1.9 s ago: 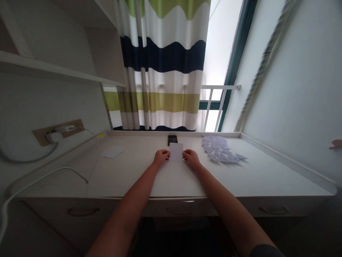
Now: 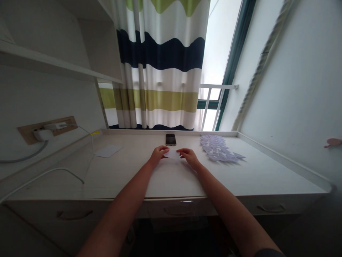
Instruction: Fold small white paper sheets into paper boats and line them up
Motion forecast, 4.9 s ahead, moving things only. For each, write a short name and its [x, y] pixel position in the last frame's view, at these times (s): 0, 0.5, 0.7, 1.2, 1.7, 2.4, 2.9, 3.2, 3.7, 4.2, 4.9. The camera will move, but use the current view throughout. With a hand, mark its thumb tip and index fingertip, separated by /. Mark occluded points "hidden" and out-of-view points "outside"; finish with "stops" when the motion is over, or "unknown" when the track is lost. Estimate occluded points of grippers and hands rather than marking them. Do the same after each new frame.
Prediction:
left hand: [169, 150]/[169, 149] [174, 152]/[173, 146] [174, 152]/[172, 154] [174, 152]/[173, 154] [174, 152]/[173, 155] [174, 152]/[172, 156] [174, 151]/[171, 156] [173, 151]/[170, 156] [171, 149]/[169, 155] [173, 151]/[170, 156] [174, 154]/[172, 158]

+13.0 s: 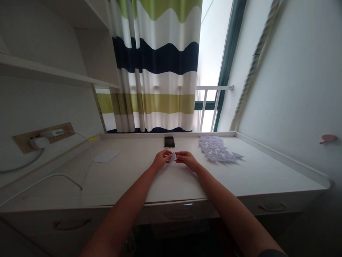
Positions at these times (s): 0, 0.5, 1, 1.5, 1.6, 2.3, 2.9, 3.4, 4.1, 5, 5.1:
right hand: [176, 156]/[174, 154] [176, 156]/[175, 154] [176, 157]/[175, 155] [175, 156]/[177, 155] [176, 156]/[176, 155] [173, 159]/[169, 159] [172, 159]/[168, 159] [175, 156]/[170, 154] [177, 154]/[177, 156] stops

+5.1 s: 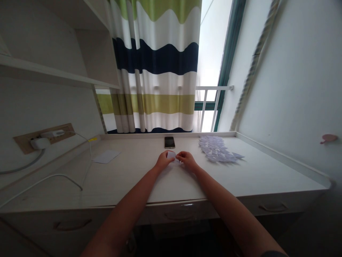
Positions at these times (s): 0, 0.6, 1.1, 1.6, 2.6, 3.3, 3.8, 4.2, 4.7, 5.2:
small white paper sheet: [172, 156] [171, 155] [173, 158] [176, 161] stops
left hand: [175, 159]/[174, 154] [172, 157]/[171, 153] [176, 159]/[174, 155] [175, 156]/[175, 157] [176, 159]/[175, 161] stops

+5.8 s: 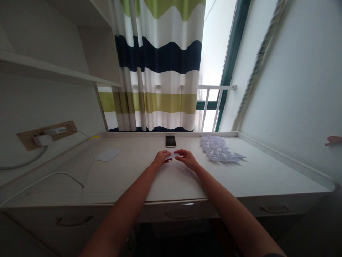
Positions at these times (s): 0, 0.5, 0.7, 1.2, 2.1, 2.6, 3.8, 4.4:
right hand: [175, 158]/[174, 153] [178, 155]/[175, 151] [178, 155]/[175, 151] [178, 154]/[175, 149] [177, 155]/[178, 155] [179, 152]/[181, 154] [179, 152]/[180, 151] [180, 153]/[178, 152]

